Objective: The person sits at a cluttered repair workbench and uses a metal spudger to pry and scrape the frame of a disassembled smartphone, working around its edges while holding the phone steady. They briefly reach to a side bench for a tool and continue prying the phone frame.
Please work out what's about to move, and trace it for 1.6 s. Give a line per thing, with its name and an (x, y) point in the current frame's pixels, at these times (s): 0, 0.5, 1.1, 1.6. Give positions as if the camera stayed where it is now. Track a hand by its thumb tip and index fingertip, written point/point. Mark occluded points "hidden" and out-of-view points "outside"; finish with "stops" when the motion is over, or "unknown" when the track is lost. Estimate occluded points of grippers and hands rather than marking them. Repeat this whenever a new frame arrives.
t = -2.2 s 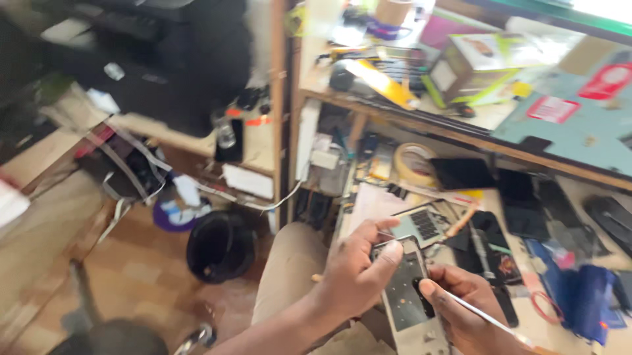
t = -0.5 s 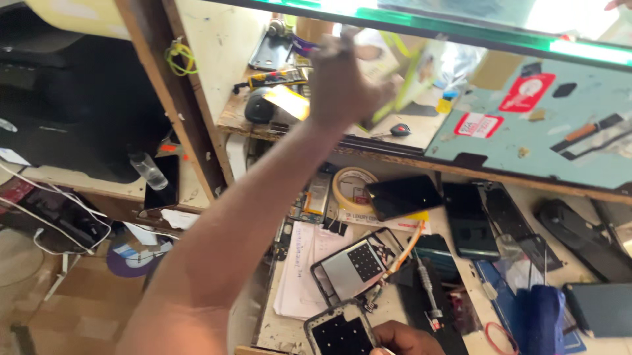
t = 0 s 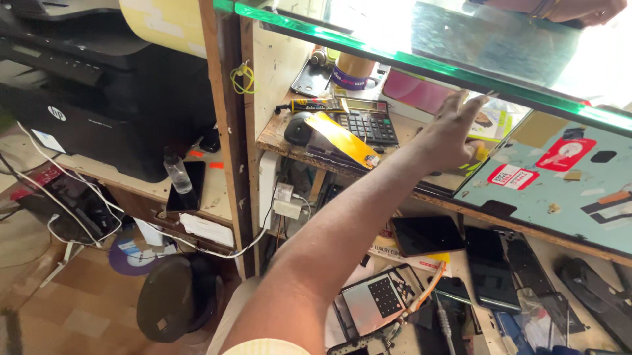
green and white cardboard box: (486, 126) (457, 149) stops
left hand: (489, 144)/(499, 79) (326, 252)/(338, 210) outside outside

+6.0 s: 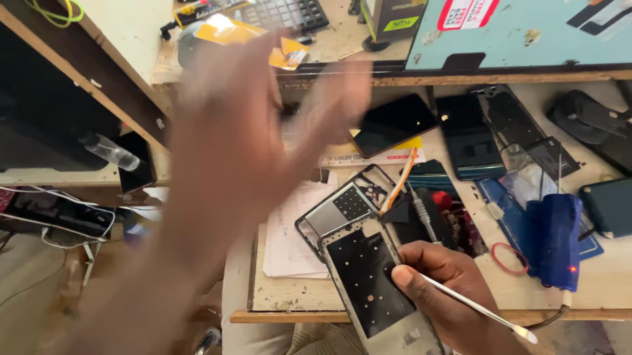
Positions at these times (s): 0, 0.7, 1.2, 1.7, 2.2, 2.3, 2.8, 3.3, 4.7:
gray phone frame with black dotted panel: (380, 294) (320, 311) (348, 314) (347, 313) (319, 303) (293, 299) (278, 300) (291, 308) (306, 312)
thin metal spudger: (472, 305) (547, 348) (468, 340) (408, 329) outside (526, 354) (490, 283) (485, 258) (474, 235)
black phone body with blue camera module: (420, 225) (420, 225) (420, 225) (420, 225) (420, 225) (420, 225) (420, 225) (420, 225) (450, 242)
silver precision screwdriver: (423, 215) (423, 215) (423, 215) (423, 215) (423, 215) (423, 215) (423, 215) (440, 210) hidden
right hand: (399, 273)/(388, 271) (505, 293)/(473, 285) (424, 287)/(431, 272) (373, 294)/(377, 281) (396, 301)/(401, 295) (477, 287)/(484, 274) (437, 274)/(481, 256) (456, 227)/(473, 222) (435, 247)/(453, 212)

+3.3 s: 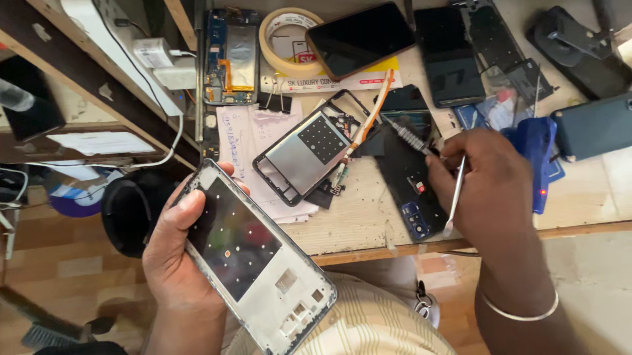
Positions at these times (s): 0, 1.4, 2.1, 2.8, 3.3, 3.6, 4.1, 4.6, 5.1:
gray phone frame with black dotted panel: (252, 258) (270, 262) (273, 257) (319, 255) (318, 251) (316, 249) (311, 263) (318, 259) (317, 245)
thin metal spudger: (457, 189) (452, 164) (351, 138) (421, 242) (379, 262) (376, 258) (379, 245) (381, 239) (382, 270)
black phone frame with silver plate: (313, 148) (313, 148) (323, 136) (332, 128) stops
black phone body with blue camera module: (413, 185) (434, 169) (444, 168) stops
silver precision screwdriver: (415, 141) hidden hidden (462, 132) stops
left hand: (189, 199)/(220, 166) (202, 205)/(231, 172) (203, 202)/(233, 170) (293, 208)/(304, 187) (296, 200)/(311, 181) (296, 199)/(312, 178) (294, 207)/(308, 193) (300, 207)/(312, 192) (294, 198)/(307, 185)
right hand: (429, 159)/(448, 152) (409, 180)/(432, 140) (345, 169)/(330, 124) (376, 200)/(374, 170) (344, 230)/(343, 210) (343, 229)/(341, 208) (341, 221)/(334, 205) (349, 219)/(340, 200) (359, 256)/(358, 239)

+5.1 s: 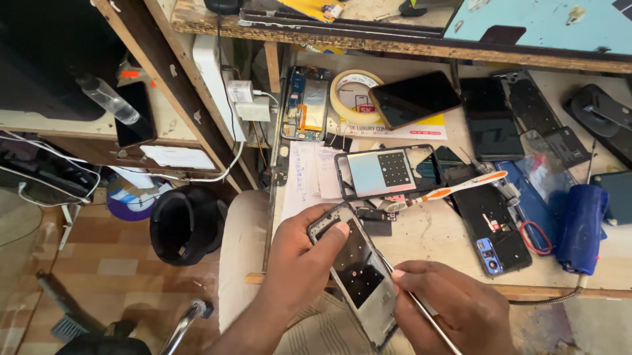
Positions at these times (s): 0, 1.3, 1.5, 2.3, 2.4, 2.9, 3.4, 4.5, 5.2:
gray phone frame with black dotted panel: (359, 274) (352, 258) (354, 261) (353, 259) (356, 258) (352, 252) (344, 248) (345, 249) (339, 240)
thin metal spudger: (420, 306) (428, 308) (412, 280) (420, 293) (429, 299) (445, 310) (430, 295) (445, 295) (489, 322)
left hand: (345, 228)/(355, 218) (328, 214)/(337, 201) (336, 215)/(344, 207) (335, 214)/(344, 205) (334, 215)/(343, 206) (322, 212)/(330, 196) (315, 209)/(320, 192) (313, 210)/(318, 192) (302, 210)/(308, 190)
right hand: (398, 290)/(399, 273) (406, 288)/(403, 270) (384, 255)/(380, 239) (386, 263)/(384, 244) (396, 271)/(393, 252) (415, 288)/(413, 270) (397, 270)/(392, 249) (415, 275)/(412, 258) (444, 290)/(450, 282)

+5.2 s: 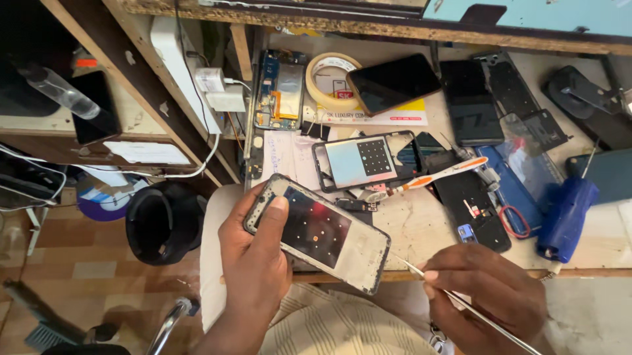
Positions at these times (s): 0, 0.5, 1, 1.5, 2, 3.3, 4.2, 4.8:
gray phone frame with black dotted panel: (319, 234) (320, 229) (321, 243) (313, 302) (322, 299) (311, 303) (326, 300) (294, 304)
thin metal spudger: (470, 310) (442, 295) (456, 241) (440, 262) (416, 292) (416, 295) (403, 300) (429, 299)
left hand: (278, 204)/(285, 183) (282, 210)/(288, 188) (296, 285)/(283, 194) (377, 315)/(317, 247) (373, 302)/(321, 246) (365, 309)/(322, 250) (367, 305)/(326, 252) (353, 316)/(311, 250)
right hand: (425, 279)/(431, 271) (409, 257)/(410, 249) (395, 237)/(395, 207) (391, 247)/(386, 232) (376, 265)/(379, 249) (363, 260)/(370, 246) (369, 270)/(375, 261) (369, 269)/(375, 256)

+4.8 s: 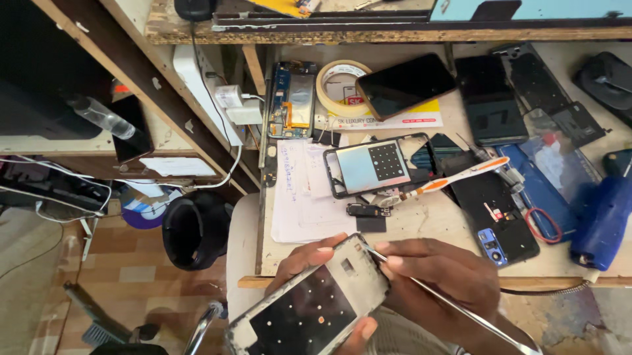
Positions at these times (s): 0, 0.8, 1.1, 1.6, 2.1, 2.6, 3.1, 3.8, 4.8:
gray phone frame with black dotted panel: (311, 306) (332, 316) (357, 305) (351, 301) (339, 297) (340, 274) (341, 256) (340, 259) (326, 294)
thin metal spudger: (449, 302) (465, 286) (419, 279) (409, 288) (430, 285) (403, 276) (418, 257) (402, 257) (444, 280)
left hand: (370, 319)/(327, 252) (387, 338)/(354, 272) (384, 323)/(374, 267) (384, 311)/(372, 251) (383, 313)/(362, 245) (363, 289)/(365, 239) (349, 248)/(358, 223) (352, 249)/(359, 224) (379, 302)/(343, 235)
right hand: (387, 272)/(391, 258) (395, 259)/(393, 241) (400, 255)/(394, 233) (395, 239)/(387, 222) (387, 234)/(385, 221) (383, 241)/(388, 232) (382, 231)/(376, 219) (378, 233)/(380, 219) (394, 247)/(396, 235)

